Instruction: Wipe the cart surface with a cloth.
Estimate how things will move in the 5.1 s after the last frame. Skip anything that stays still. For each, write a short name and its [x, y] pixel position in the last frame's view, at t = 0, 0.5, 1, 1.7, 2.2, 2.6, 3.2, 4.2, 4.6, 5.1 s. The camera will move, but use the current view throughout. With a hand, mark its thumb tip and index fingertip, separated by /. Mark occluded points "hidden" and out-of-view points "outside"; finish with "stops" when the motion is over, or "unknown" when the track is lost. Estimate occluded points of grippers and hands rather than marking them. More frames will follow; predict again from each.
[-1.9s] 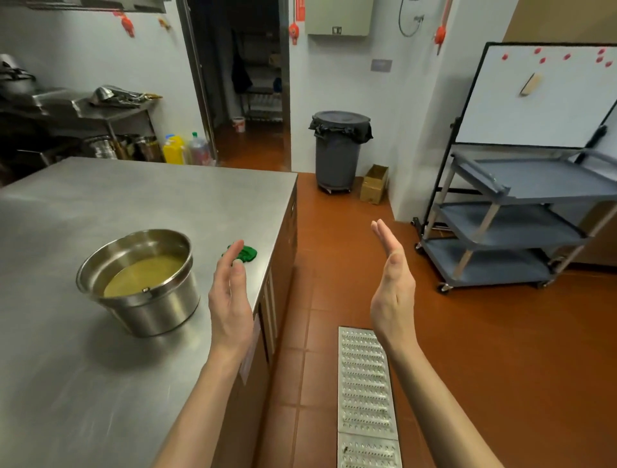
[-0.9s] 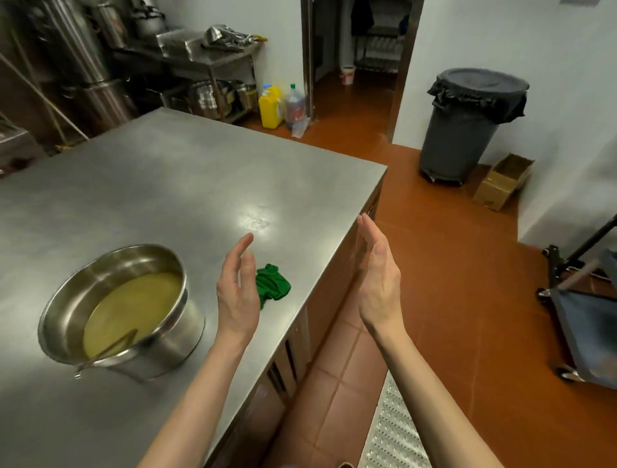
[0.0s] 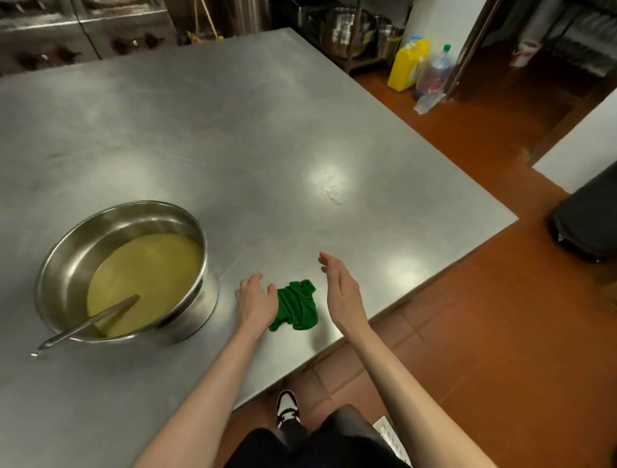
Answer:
green cloth: [294, 306] [291, 308] [286, 298] [229, 355] outside outside hidden hidden hidden hidden
left hand: [269, 283]/[259, 274] [273, 301]/[265, 299] [265, 297]/[266, 301] [211, 354]/[212, 348] outside outside unknown
right hand: [331, 261]/[320, 254] [297, 298]/[293, 277] [290, 288]/[301, 279] [227, 353]/[222, 329] outside outside unknown

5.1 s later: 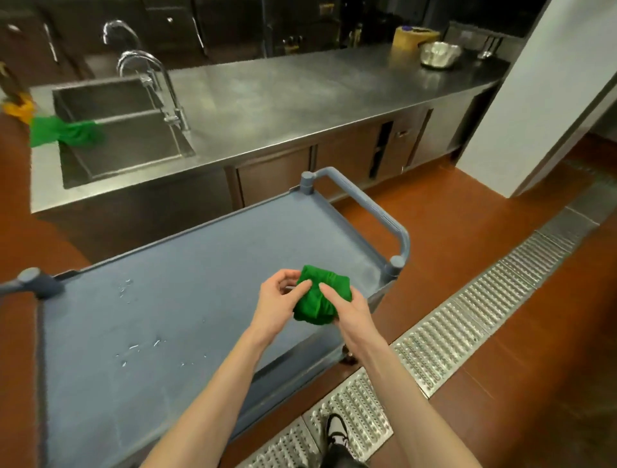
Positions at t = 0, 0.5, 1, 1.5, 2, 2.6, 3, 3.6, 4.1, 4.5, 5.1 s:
green cloth: [320, 294] [364, 260] [350, 280] [300, 304] [322, 289] [297, 294] [276, 313] [286, 303] [192, 356] [161, 391] [183, 362]
left hand: [307, 283]/[304, 279] [291, 300]/[291, 301] [280, 322]/[257, 315] [278, 326]/[256, 307] [270, 326]/[245, 309] [273, 329]/[251, 310] [249, 339]/[234, 317] [149, 398]/[134, 377] [150, 396]/[141, 375] [142, 397]/[120, 371] [123, 424]/[100, 394]
right hand: [320, 287]/[320, 282] [356, 259]/[363, 253] [344, 276]/[355, 264] [293, 305]/[301, 289] [322, 286]/[323, 278] [296, 289]/[301, 284] [274, 311]/[276, 302] [286, 295]/[293, 292] [189, 358]/[194, 348] [155, 396]/[156, 382] [177, 356]/[180, 347]

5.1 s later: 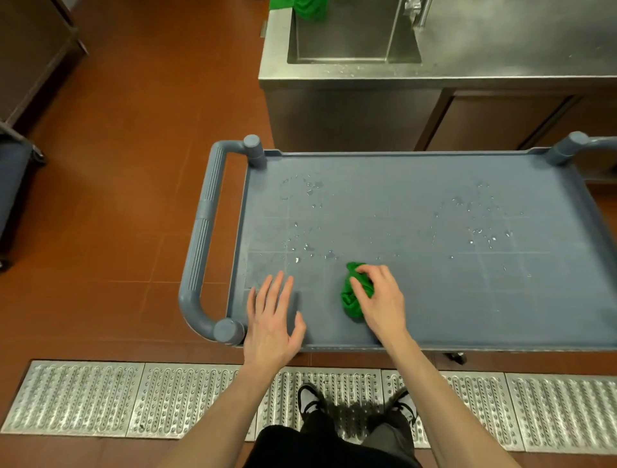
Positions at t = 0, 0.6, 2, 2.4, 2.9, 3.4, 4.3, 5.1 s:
green cloth: [356, 290] [281, 289] [373, 289] [457, 279] [522, 283] outside [501, 248] [585, 236]
left hand: [296, 314]/[287, 277] [282, 304]/[268, 271] [291, 301]/[276, 273] [357, 283]/[345, 258] [454, 293]/[443, 268] [459, 294]/[455, 267] [466, 288]/[457, 260] [461, 287]/[452, 257]
right hand: [353, 282]/[357, 274] [274, 311]/[264, 310] [372, 300]/[372, 281] [457, 286]/[464, 267] [521, 293]/[531, 269] outside [493, 254]/[497, 244] [592, 233]/[602, 228]

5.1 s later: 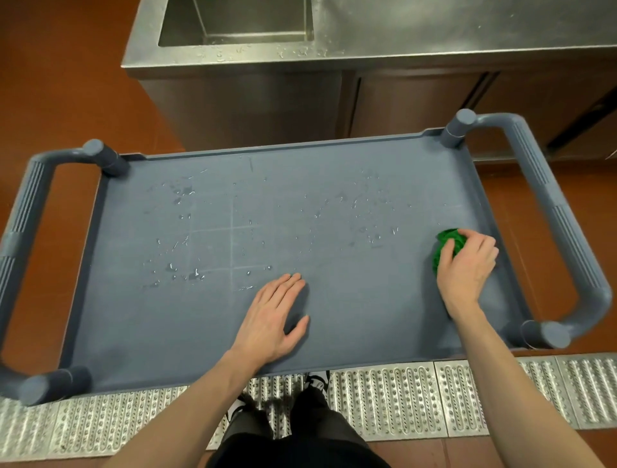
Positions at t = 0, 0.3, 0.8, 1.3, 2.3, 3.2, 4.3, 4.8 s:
green cloth: [448, 247] [380, 236] [315, 252] [437, 245] [423, 223] [324, 253] [226, 263] [116, 278]
left hand: [305, 316]/[300, 281] [301, 313]/[296, 279] [293, 317]/[288, 282] [295, 318]/[290, 283] [294, 318]/[290, 283] [234, 317]/[228, 288] [116, 315]/[104, 289] [106, 323]/[97, 292]
right hand: [454, 244]/[464, 238] [383, 233]/[384, 226] [316, 261]/[318, 247] [431, 243]/[452, 237] [424, 227]/[435, 217] [325, 262]/[334, 245] [223, 264]/[232, 250] [112, 293]/[108, 275]

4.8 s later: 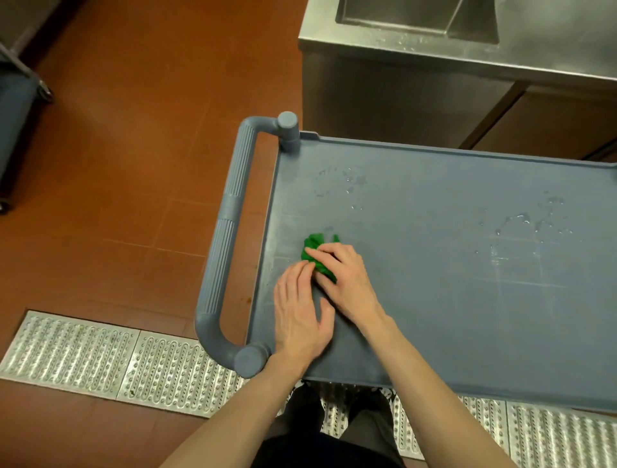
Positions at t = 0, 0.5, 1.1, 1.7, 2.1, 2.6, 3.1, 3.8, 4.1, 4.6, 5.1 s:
green cloth: [320, 254] [358, 231] [349, 287] [266, 259] [310, 294] [381, 246] [479, 229] [497, 220] [574, 234] [529, 230] outside
left hand: [322, 299]/[309, 265] [323, 295]/[309, 262] [317, 291]/[307, 263] [310, 303]/[297, 269] [301, 298]/[294, 269] [376, 254]/[367, 234] [423, 229]/[419, 214] [422, 231]/[413, 213] [431, 232]/[420, 212] [514, 224]/[506, 205] [513, 227]/[509, 208]
right hand: [315, 268]/[311, 249] [356, 230]/[361, 215] [349, 293]/[347, 275] [297, 280]/[297, 297] [311, 316]/[307, 303] [379, 251]/[382, 234] [476, 231]/[485, 215] [496, 225]/[502, 209] [572, 234]/[584, 221] [526, 236]/[537, 218] outside

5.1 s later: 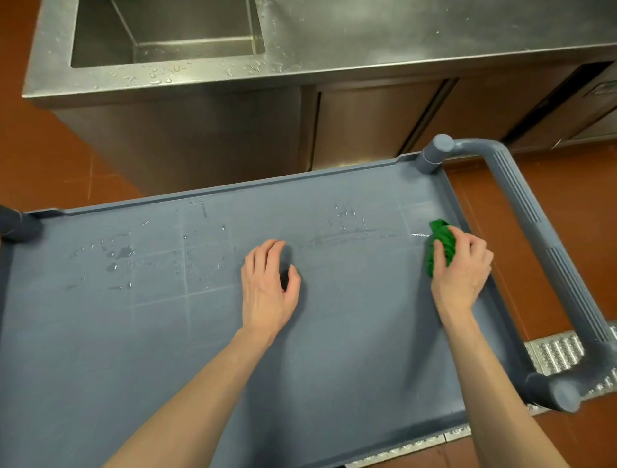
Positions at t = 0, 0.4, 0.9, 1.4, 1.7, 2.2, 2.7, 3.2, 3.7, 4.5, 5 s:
green cloth: [441, 244] [372, 264] [422, 231] [296, 232] [313, 222] [434, 206] [296, 222] [412, 175] [397, 181] [450, 226] [308, 184]
left hand: [288, 270]/[281, 248] [288, 272]/[282, 251] [288, 271]/[283, 250] [284, 270]/[276, 246] [283, 270]/[276, 245] [285, 270]/[278, 247] [287, 273]/[279, 248] [291, 271]/[285, 248] [297, 267]/[287, 245] [304, 253]/[295, 233] [302, 249]/[296, 228]
right hand: [440, 244]/[453, 233] [365, 273]/[373, 258] [420, 239]/[434, 226] [296, 244]/[297, 226] [316, 233]/[319, 214] [433, 215]/[443, 200] [297, 239]/[295, 219] [411, 185]/[419, 173] [395, 189]/[399, 176] [449, 234]/[461, 219] [311, 199]/[306, 183]

